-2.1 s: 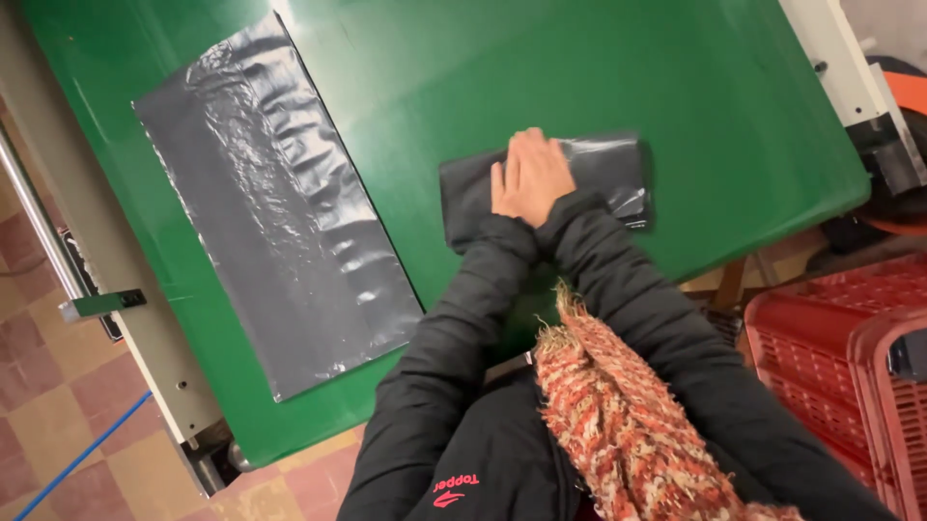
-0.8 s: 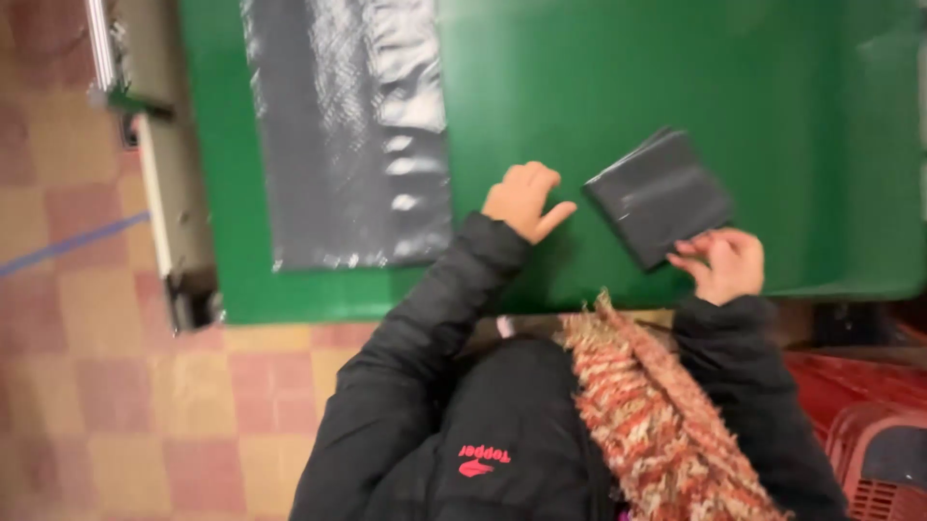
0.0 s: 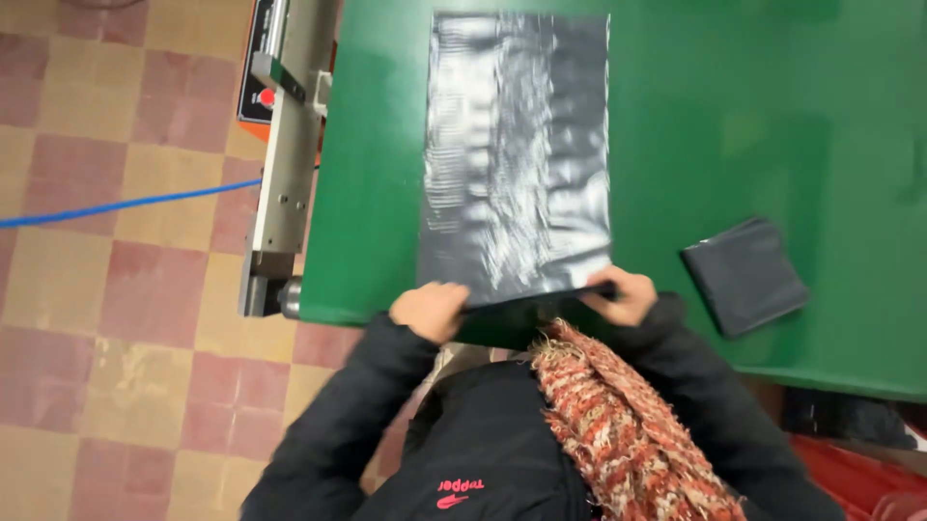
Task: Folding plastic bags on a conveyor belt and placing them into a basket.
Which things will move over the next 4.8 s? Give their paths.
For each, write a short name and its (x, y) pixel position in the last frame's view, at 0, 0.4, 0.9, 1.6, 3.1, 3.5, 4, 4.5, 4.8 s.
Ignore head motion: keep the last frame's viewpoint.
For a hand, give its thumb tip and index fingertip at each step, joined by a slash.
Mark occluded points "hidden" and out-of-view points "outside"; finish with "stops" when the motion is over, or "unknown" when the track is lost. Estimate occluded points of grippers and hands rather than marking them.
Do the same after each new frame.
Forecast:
black plastic bag: (517, 162) (544, 147) (541, 145) (540, 177) (657, 243) (751, 269) (722, 267) (883, 411) (788, 503)
left hand: (465, 315)/(464, 296) (475, 78)/(466, 70) (524, 84)/(508, 71) (511, 155)/(508, 122) (662, 224)/(660, 213) (792, 244)/(784, 234) (737, 246)/(719, 218) (900, 400)/outside (746, 405)/(746, 384)
right hand: (585, 295)/(586, 282) (639, 102)/(640, 85) (606, 78)/(625, 53) (552, 202)/(570, 152) (657, 277)/(688, 260) (780, 289)/(792, 280) (746, 282)/(766, 287) outside outside

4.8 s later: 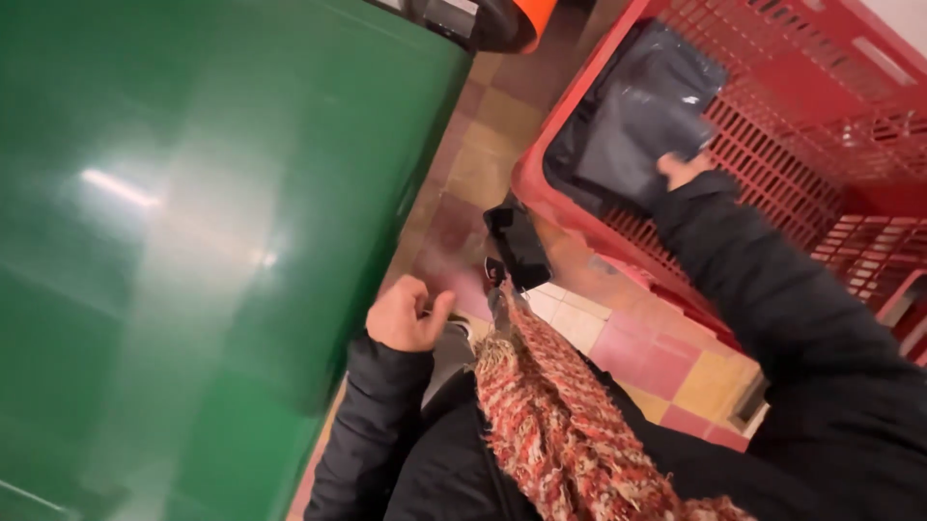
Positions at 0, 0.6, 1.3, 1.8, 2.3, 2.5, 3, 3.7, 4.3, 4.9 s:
black plastic bag: (642, 142) (590, 96) hidden hidden hidden hidden hidden hidden hidden hidden
black plastic bag: hidden (20, 184) (172, 148) (176, 190) (179, 295) (140, 412) (222, 246) (209, 330) (210, 322) (257, 317)
left hand: (453, 294)/(425, 295) (396, 317)/(390, 323) (377, 317)/(342, 307) (375, 273)/(332, 267) (360, 314)/(351, 314) (338, 406)/(324, 401) (133, 281)/(116, 277) (186, 338)/(233, 276) (293, 265)/(223, 259) (273, 277)/(309, 284)
right hand: (662, 152)/(676, 131) (674, 43)/(675, 55) (328, 98)/(343, 40) (328, 16)/outside (373, 112)/(351, 39) (410, 147)/(384, 129) (173, 102)/(165, 70) (286, 198)/(269, 202) (248, 282)/(221, 249) (374, 258)/(367, 249)

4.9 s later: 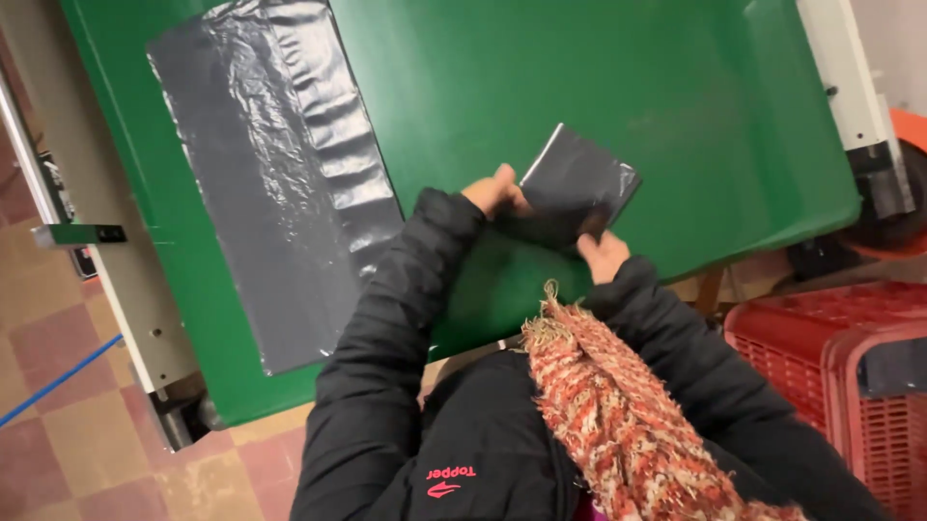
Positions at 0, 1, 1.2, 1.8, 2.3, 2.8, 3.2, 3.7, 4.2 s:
black plastic bag: (278, 181) (303, 201) (338, 208) (388, 148) (373, 150) (367, 191) (398, 212) (430, 201) (604, 187)
left hand: (517, 181)/(520, 209) (397, 306)/(392, 289) (379, 345)/(377, 337) (271, 100)/(264, 98) (297, 126)/(309, 125) (262, 203)/(244, 183) (391, 272)/(393, 265) (396, 198)/(365, 193) (565, 177)/(539, 173)
right hand: (573, 240)/(568, 231) (428, 301)/(401, 276) (472, 298)/(460, 286) (424, 36)/(429, 27) (395, 58)/(397, 33) (435, 209)/(418, 199) (394, 285)/(361, 270) (455, 207)/(462, 225) (623, 188)/(659, 166)

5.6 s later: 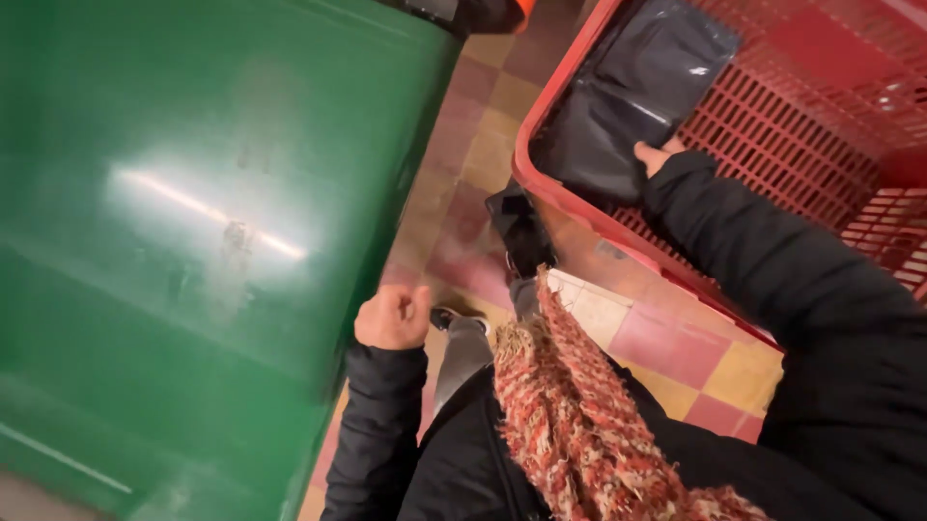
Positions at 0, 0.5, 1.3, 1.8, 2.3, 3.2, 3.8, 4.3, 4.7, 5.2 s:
black plastic bag: (601, 142) (584, 132) (566, 93) hidden hidden hidden hidden hidden hidden hidden
black plastic bag: hidden hidden (154, 215) (180, 165) (115, 240) (169, 231) (108, 321) (109, 346) (139, 343) (147, 393)
left hand: (424, 288)/(407, 303) (425, 296)/(406, 314) (392, 332)/(375, 340) (352, 313)/(312, 301) (326, 281)/(287, 279) (112, 258)/(101, 265) (163, 335)/(198, 281) (217, 252)/(164, 251) (266, 298)/(187, 317) (299, 311)/(304, 305)
right hand: (637, 141)/(647, 125) (557, 174)/(561, 142) (579, 60)/(579, 50) (335, 87)/(343, 32) (299, 76)/(295, 21) (107, 118)/(66, 83) (242, 201)/(220, 210) (206, 282)/(156, 243) (269, 202)/(226, 139) (345, 289)/(316, 291)

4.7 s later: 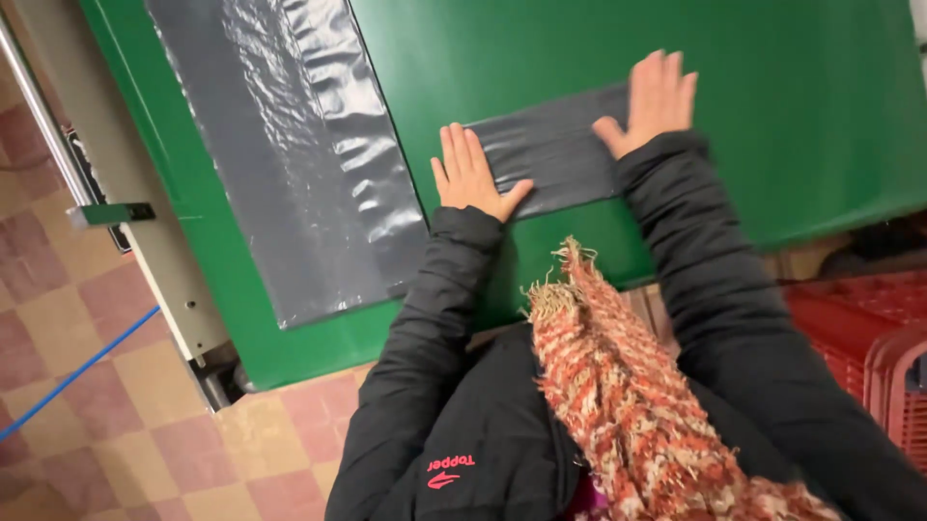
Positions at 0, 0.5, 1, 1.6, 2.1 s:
black plastic bag: (558, 152) (563, 198) (567, 183) (461, 259) (461, 259)
black plastic bag: (290, 137) (290, 137) (290, 137) (290, 137) (351, 170)
left hand: (526, 189)/(464, 136) (548, 226)/(539, 222) (527, 167)/(509, 167) (410, 298)/(376, 269) (416, 281)/(410, 272)
right hand: (602, 135)/(647, 74) (572, 243)/(555, 222) (613, 185)/(610, 177) (481, 245)/(465, 231) (465, 251)/(456, 245)

